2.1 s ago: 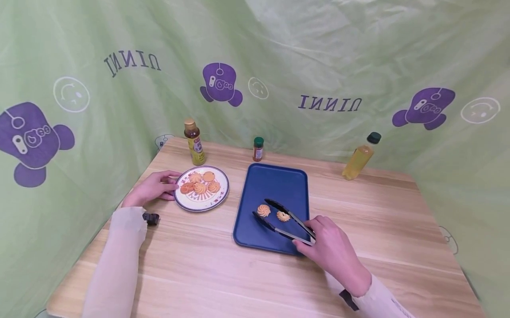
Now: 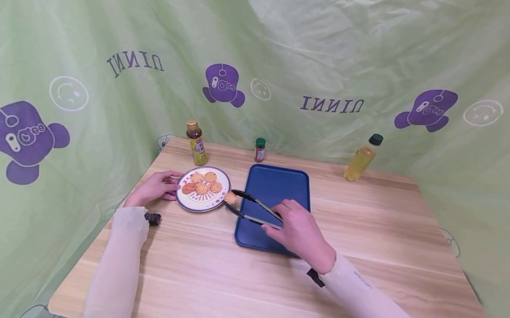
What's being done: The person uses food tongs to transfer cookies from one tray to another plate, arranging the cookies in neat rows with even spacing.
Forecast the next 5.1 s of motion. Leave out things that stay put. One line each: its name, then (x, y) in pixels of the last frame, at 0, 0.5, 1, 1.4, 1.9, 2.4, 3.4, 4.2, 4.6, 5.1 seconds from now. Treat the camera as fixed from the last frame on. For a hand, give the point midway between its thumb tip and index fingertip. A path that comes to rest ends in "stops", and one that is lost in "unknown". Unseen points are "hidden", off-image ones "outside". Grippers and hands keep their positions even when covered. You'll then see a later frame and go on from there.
metal tongs with black tips: (257, 211) (227, 210) (219, 207) (218, 207) (218, 208) (225, 208) (294, 223) (311, 239) stops
round golden swirl cookie: (230, 198) (203, 201) (196, 200) stops
right hand: (269, 222) (239, 219) (230, 216) (230, 215) (231, 217) (238, 217) (306, 235) (325, 253) stops

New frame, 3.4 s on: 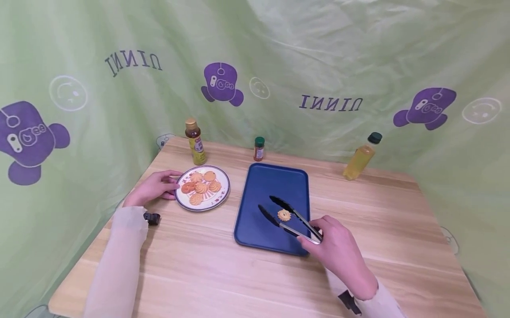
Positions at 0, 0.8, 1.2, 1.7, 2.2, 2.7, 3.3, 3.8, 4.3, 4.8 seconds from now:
metal tongs with black tips: (292, 222) (310, 237) (311, 236) (309, 235) (293, 222) (263, 210) (233, 207) (232, 207) (237, 206) (272, 198)
round cookie with dark spot: (284, 215) (284, 215) (284, 214) (283, 213) (267, 205) (238, 194) (210, 195) stops
right hand: (305, 234) (323, 251) (324, 251) (322, 249) (306, 236) (275, 223) (244, 216) (244, 216) (249, 217) (282, 210)

